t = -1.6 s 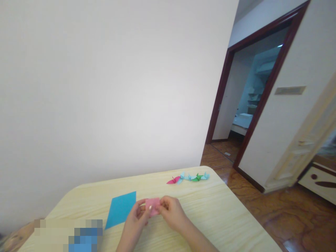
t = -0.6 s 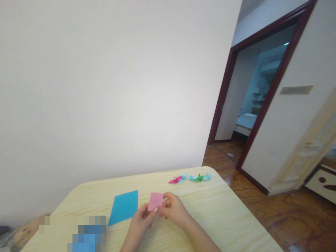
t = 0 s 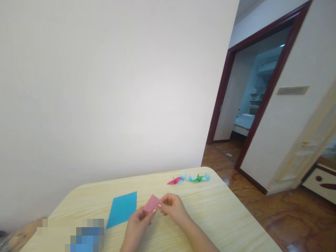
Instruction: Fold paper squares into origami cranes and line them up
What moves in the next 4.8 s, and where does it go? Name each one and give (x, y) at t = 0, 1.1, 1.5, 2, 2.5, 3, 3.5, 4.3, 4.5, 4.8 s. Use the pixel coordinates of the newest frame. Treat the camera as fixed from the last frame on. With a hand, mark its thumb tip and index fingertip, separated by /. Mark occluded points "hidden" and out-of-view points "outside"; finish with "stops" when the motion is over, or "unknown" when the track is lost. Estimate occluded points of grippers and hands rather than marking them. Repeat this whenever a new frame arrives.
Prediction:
pink origami paper: (152, 204) (154, 209) (153, 210) (155, 208) (156, 208) (156, 208) (155, 212) stops
left hand: (158, 209)/(154, 215) (152, 205)/(152, 207) (151, 205)/(151, 205) (153, 206)/(150, 208) (153, 207)/(150, 210) (153, 205)/(151, 208) (151, 205)/(153, 208) stops
right hand: (156, 204)/(160, 205) (159, 206)/(162, 203) (157, 205)/(160, 202) (160, 203)/(162, 199) (160, 203)/(163, 201) (160, 204)/(161, 203) (161, 207)/(156, 208) (163, 212)/(154, 214) (162, 213)/(154, 214) (159, 208)/(158, 205)

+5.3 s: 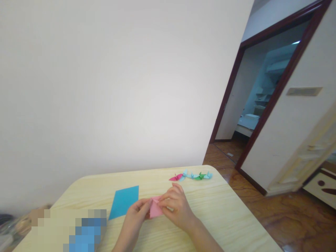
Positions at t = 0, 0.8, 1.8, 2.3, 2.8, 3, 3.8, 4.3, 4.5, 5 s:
pink origami paper: (155, 208) (155, 208) (159, 208) (159, 209) (159, 209) (160, 210) (169, 213) stops
left hand: (153, 200)/(155, 203) (153, 200)/(154, 203) (158, 204)/(157, 208) (153, 203)/(156, 208) (158, 204)/(157, 210) (158, 204)/(156, 211) (165, 217)/(170, 214) (165, 217)/(172, 214) (166, 218)/(171, 215) (167, 218)/(173, 215)
right hand: (161, 205)/(156, 208) (162, 208)/(154, 210) (161, 204)/(161, 206) (160, 207)/(162, 207) (159, 206)/(160, 208) (159, 201)/(160, 207) (175, 212)/(170, 209) (173, 212)/(172, 212) (174, 208)/(173, 210) (173, 209)/(174, 209)

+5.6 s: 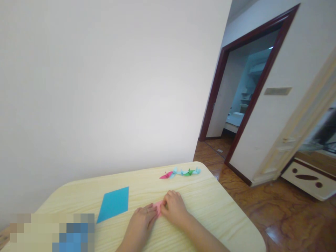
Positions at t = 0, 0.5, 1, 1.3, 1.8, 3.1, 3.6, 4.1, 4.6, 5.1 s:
pink origami paper: (159, 208) (159, 208) (159, 209) (158, 211) (159, 212) (159, 214) stops
left hand: (156, 215)/(163, 211) (158, 226)/(161, 213) (155, 230)/(161, 213) (155, 230)/(161, 214) (154, 217)/(160, 213) (155, 234)/(159, 219) (155, 234)/(157, 218) (155, 234)/(158, 217) (154, 234)/(159, 213) (153, 235)/(158, 213)
right hand: (164, 204)/(164, 205) (166, 201)/(165, 200) (162, 201)/(163, 199) (162, 205)/(157, 200) (168, 214)/(158, 209) (162, 208)/(159, 204) (161, 213)/(159, 217) (162, 213)/(160, 219) (164, 216)/(162, 221) (170, 225)/(160, 215)

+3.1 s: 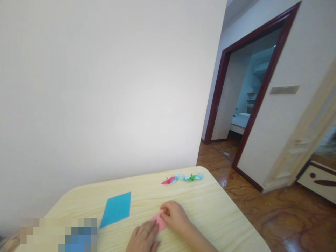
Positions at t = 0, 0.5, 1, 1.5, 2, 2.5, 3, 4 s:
left hand: (156, 242)/(160, 227) (156, 242)/(158, 225) (156, 242)/(159, 224) (154, 242)/(160, 219) (153, 243)/(159, 220) (153, 235)/(161, 230) (160, 224)/(168, 221) (162, 225)/(166, 220)
right hand: (163, 215)/(161, 210) (162, 220)/(160, 224) (163, 221)/(160, 226) (165, 223)/(163, 228) (171, 233)/(161, 222) (172, 225)/(163, 221) (170, 227)/(166, 228) (169, 216)/(170, 218)

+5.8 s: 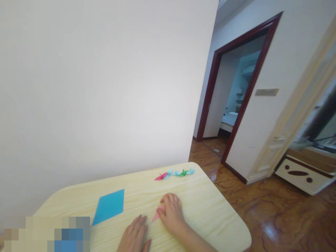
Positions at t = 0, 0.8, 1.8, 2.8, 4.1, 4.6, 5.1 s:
pink origami paper: (158, 213) (157, 216) (142, 200) (144, 197) (145, 198) (144, 202) (144, 202)
left hand: (149, 240)/(150, 225) (149, 236)/(154, 219) (142, 200)/(140, 206) (135, 200)/(135, 207) (141, 205)/(145, 206) (138, 209)/(139, 211) (137, 205)/(139, 208)
right hand: (162, 208)/(161, 203) (161, 220)/(156, 212) (142, 202)/(145, 203) (147, 197)/(150, 200) (148, 201)/(148, 201) (145, 206)/(145, 207) (148, 199)/(149, 201)

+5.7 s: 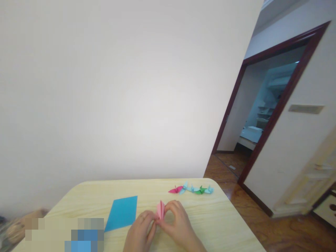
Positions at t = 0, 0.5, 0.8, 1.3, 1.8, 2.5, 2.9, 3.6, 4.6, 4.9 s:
pink origami paper: (161, 211) (160, 207) (161, 212) (162, 215) (158, 214) (155, 211) (153, 220) (148, 211) (160, 215) (158, 216)
left hand: (156, 223)/(159, 221) (153, 219)/(155, 218) (155, 221)/(158, 222) (157, 225)/(158, 228) (157, 215)/(155, 212) (150, 208)/(151, 209) (154, 216)/(156, 211) (146, 206)/(145, 205) (157, 220)/(159, 212) (157, 218)/(159, 213)
right hand: (160, 222)/(164, 217) (168, 205)/(170, 204) (165, 211)/(167, 200) (168, 208)/(168, 205) (162, 215)/(161, 208) (169, 206)/(171, 200) (169, 218)/(164, 209) (169, 221)/(158, 213) (159, 216)/(156, 221) (158, 219)/(153, 222)

